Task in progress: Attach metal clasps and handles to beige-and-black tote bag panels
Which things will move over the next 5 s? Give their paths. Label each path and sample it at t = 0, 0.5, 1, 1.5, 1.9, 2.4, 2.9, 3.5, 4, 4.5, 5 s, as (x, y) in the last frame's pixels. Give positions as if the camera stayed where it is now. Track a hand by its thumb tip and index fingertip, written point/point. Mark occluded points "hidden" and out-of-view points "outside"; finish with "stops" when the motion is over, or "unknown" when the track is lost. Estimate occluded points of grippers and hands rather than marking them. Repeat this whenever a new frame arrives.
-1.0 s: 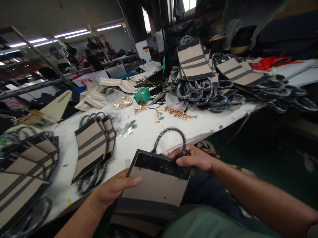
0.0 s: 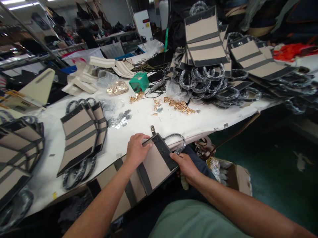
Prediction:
beige-and-black tote bag panel with handles: (135, 180) (129, 178) stops
awl-like hand tool with taped handle: (184, 181) (189, 159) hidden hidden hidden (166, 114) (164, 106) (157, 132) stops
left hand: (150, 144)/(150, 139) (155, 156)/(154, 144) (155, 155)/(153, 142) (154, 154)/(152, 142) (154, 154)/(153, 142) (154, 155)/(152, 142) (154, 154)/(152, 142) (155, 154)/(153, 142) (154, 154)/(153, 142) (151, 146)/(153, 143) (151, 144)/(153, 143)
right hand: (171, 154)/(173, 163) (177, 157)/(179, 159) (159, 147)/(156, 137) (158, 147)/(155, 138) (158, 147)/(155, 138) (163, 118)/(163, 114) (162, 111)/(163, 109) (155, 140)/(156, 140) (156, 140)/(157, 140) stops

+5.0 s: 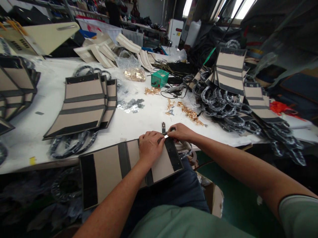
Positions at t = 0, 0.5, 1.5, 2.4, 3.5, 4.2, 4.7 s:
awl-like hand tool with taped handle: (172, 130) (172, 130) (174, 131) (173, 131) (137, 109) (169, 114) (179, 141)
square silver backing plate: hidden hidden hidden hidden (134, 111) (156, 115) (170, 146)
right hand: (170, 136)/(168, 136) (170, 136)/(169, 137) (171, 137)/(170, 139) (171, 137)/(171, 139) (136, 113)/(134, 112) (159, 119)/(154, 116) (171, 147)/(171, 146)

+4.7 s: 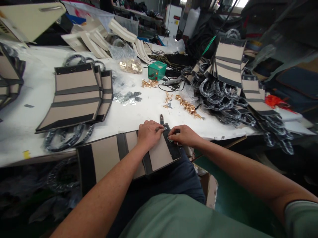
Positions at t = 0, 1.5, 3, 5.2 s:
beige-and-black tote bag panel with handles: (130, 156) (130, 157) (135, 158) (135, 160)
awl-like hand tool with taped handle: (177, 133) (181, 126) (172, 118) (170, 117)
left hand: (163, 129)/(163, 129) (162, 129)/(163, 129) (160, 129)/(155, 130) (160, 129)/(155, 130)
right hand: (170, 138)/(170, 138) (182, 103)/(181, 112) (167, 102)/(170, 113) (167, 105)/(170, 116)

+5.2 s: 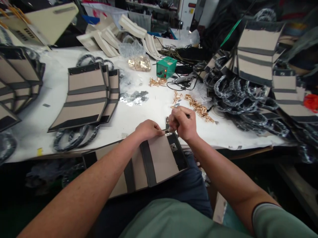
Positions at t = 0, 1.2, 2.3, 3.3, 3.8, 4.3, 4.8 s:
beige-and-black tote bag panel with handles: (136, 165) (138, 167) (130, 161) (128, 161) stops
awl-like hand tool with taped handle: (174, 124) (187, 181) (178, 181) (195, 186) (176, 143) (176, 142) (172, 144)
square silver backing plate: (174, 147) (174, 148) (168, 147) (167, 149) stops
left hand: (164, 134)/(159, 134) (163, 133)/(159, 128) (165, 174)/(170, 154) stops
right hand: (171, 110)/(175, 123) (182, 155)/(181, 158) (176, 155)/(174, 156) (192, 157)/(192, 169) (179, 128)/(179, 141) (184, 125)/(183, 137) (179, 126)/(180, 139)

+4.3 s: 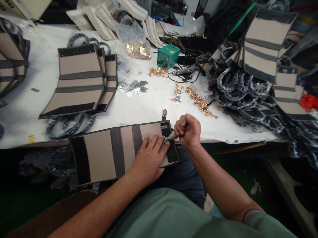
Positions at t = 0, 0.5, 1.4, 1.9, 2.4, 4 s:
awl-like hand tool with taped handle: (177, 133) (173, 134) (164, 134) (171, 133) (179, 134) hidden
right hand: (186, 116)/(185, 128) (181, 117)/(181, 130) (149, 130)/(161, 142) (172, 121)/(172, 137) (169, 130)/(178, 143) unknown

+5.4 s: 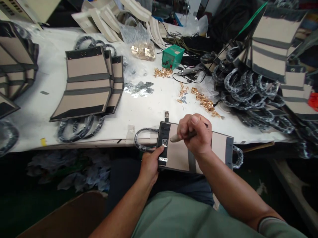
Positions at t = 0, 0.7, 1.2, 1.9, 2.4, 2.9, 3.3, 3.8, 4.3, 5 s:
beige-and-black tote bag panel with handles: (196, 149) (196, 149) (195, 150) (197, 151) (199, 151) (201, 152) (201, 151) (197, 151) (185, 137) (196, 151)
awl-like hand tool with taped handle: (180, 137) (170, 127) (164, 134) (176, 137) (181, 130) (198, 132) (198, 133) (196, 141) (196, 124) (196, 105)
left hand: (166, 146)/(165, 148) (165, 146)/(165, 147) (164, 147)/(164, 148) (166, 148)/(165, 149) (165, 151)/(165, 155) (167, 138)/(167, 126) (166, 136)/(166, 125) (166, 143)/(165, 128) (163, 147)/(166, 127) (162, 137)/(163, 124)
right hand: (192, 116)/(192, 130) (155, 123)/(163, 136) (150, 131)/(160, 141) (168, 129)/(171, 140) (171, 130)/(168, 125) (172, 128)/(170, 126) (173, 129)/(172, 130) (172, 138)/(167, 131) (170, 138)/(165, 133) (193, 105)/(190, 105)

